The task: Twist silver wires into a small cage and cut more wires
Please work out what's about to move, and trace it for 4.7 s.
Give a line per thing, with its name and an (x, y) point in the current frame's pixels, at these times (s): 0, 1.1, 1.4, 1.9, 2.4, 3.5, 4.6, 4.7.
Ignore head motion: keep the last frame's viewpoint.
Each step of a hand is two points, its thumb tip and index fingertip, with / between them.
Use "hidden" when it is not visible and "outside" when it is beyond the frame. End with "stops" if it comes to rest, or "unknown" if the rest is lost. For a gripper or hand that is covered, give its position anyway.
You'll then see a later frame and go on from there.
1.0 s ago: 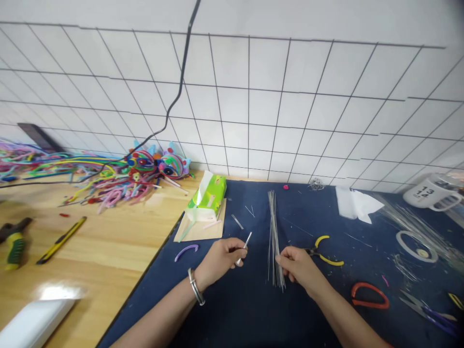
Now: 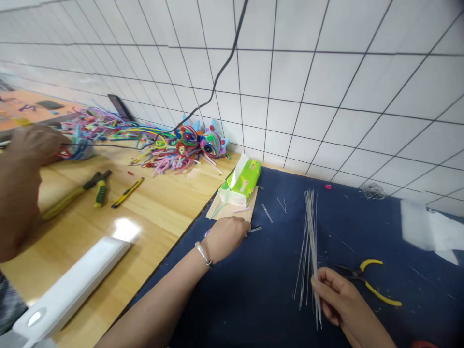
bunch of short silver wire pieces: (252, 230) (269, 248) (272, 248) (283, 254) (277, 254) (231, 251) hidden hidden
left hand: (248, 232)/(246, 236) (268, 251)/(265, 253) (268, 253)/(267, 255) (278, 262)/(276, 262) (266, 258)/(271, 257) (279, 266)/(273, 265) (264, 250)/(266, 252) (259, 247)/(261, 250)
right hand: (313, 279)/(317, 290) (315, 288)/(326, 303) (315, 288)/(327, 302) (317, 289)/(326, 303) (318, 292)/(327, 304) (317, 291)/(326, 305) stops

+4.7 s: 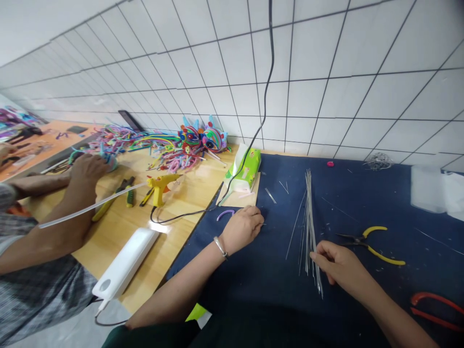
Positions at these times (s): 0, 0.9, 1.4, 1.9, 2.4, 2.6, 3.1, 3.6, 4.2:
bunch of short silver wire pieces: hidden (246, 222) (244, 220) (238, 219) (238, 205) (239, 200) (243, 202) (243, 201) hidden
left hand: (262, 223)/(264, 226) (242, 225)/(243, 224) (235, 223)/(237, 225) (237, 222)/(237, 224) (238, 217)/(242, 220) (236, 206)/(239, 206) (239, 204)/(240, 206) (238, 203)/(239, 205) (234, 205)/(239, 205)

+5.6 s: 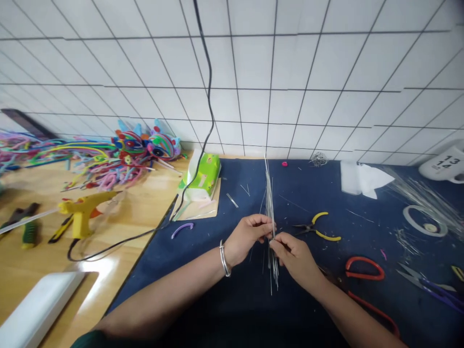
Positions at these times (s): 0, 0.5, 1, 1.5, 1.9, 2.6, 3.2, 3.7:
large bundle of long silver wires: (271, 224) (271, 225) (271, 226) (275, 228) (283, 230) (281, 234) (279, 250) (311, 247)
left hand: (273, 225)/(275, 227) (257, 219)/(257, 221) (261, 228)/(261, 231) (272, 230)/(273, 234) (280, 232)/(281, 237) (281, 226)/(280, 231) (274, 237)/(274, 244) (285, 229)/(285, 236)
right hand: (275, 241)/(275, 251) (278, 237)/(283, 247) (277, 242)/(283, 251) (280, 242)/(285, 252) (283, 241)/(288, 250) (282, 245)/(284, 250) (278, 262)/(280, 262) (312, 256)/(314, 257)

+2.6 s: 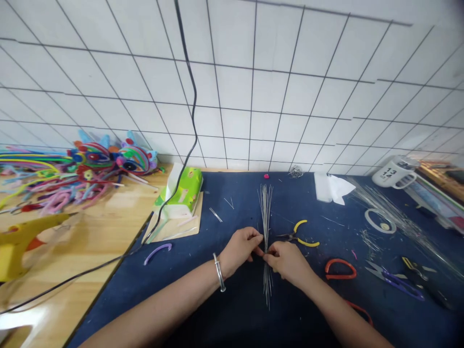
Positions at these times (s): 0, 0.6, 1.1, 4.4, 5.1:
large bundle of long silver wires: (266, 245) (264, 261) (295, 254) hidden hidden
left hand: (265, 236)/(264, 242) (259, 248)/(260, 255) (269, 239)/(270, 246) (185, 236)/(188, 237) (186, 233)/(185, 236)
right hand: (267, 255)/(269, 260) (264, 273)/(266, 273) (294, 262)/(297, 263) unknown

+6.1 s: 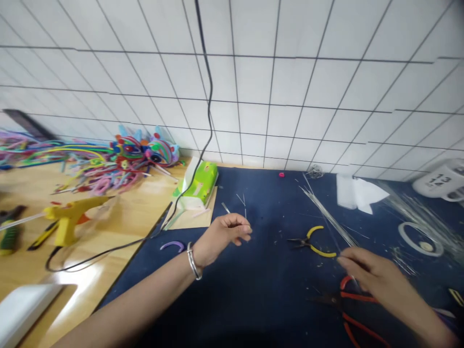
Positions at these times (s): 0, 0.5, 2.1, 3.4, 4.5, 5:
thin bunch of long silver wires: hidden hidden hidden (344, 163) (328, 167) (326, 165)
single short silver wire: (246, 218) (270, 236) hidden hidden hidden hidden
left hand: (252, 227)/(250, 228) (274, 237)/(275, 236) (284, 262)/(286, 263) (283, 261)/(286, 263) (295, 220)/(296, 221) (294, 218)/(298, 219)
right hand: (344, 263)/(345, 266) (350, 232)/(353, 237) unknown

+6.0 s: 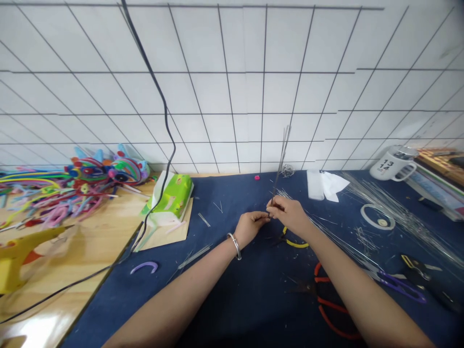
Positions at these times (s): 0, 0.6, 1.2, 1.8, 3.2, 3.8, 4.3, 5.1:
thin bunch of long silver wires: (281, 166) (275, 163) (292, 166) (291, 179) (294, 168) (278, 186) (269, 199) (269, 193)
left hand: (269, 219)/(273, 218) (269, 220)/(271, 223) (266, 219)/(271, 219) (268, 224)/(271, 221) (263, 215)/(267, 214) (261, 234)/(260, 234) (255, 244)/(255, 245) (256, 244)/(256, 244)
right hand: (271, 209)/(269, 210) (270, 213)/(267, 215) (274, 204)/(273, 206) (278, 198)/(278, 202) (267, 211)/(266, 213) (261, 224)/(259, 224) (337, 295)/(321, 275) (330, 299)/(309, 271)

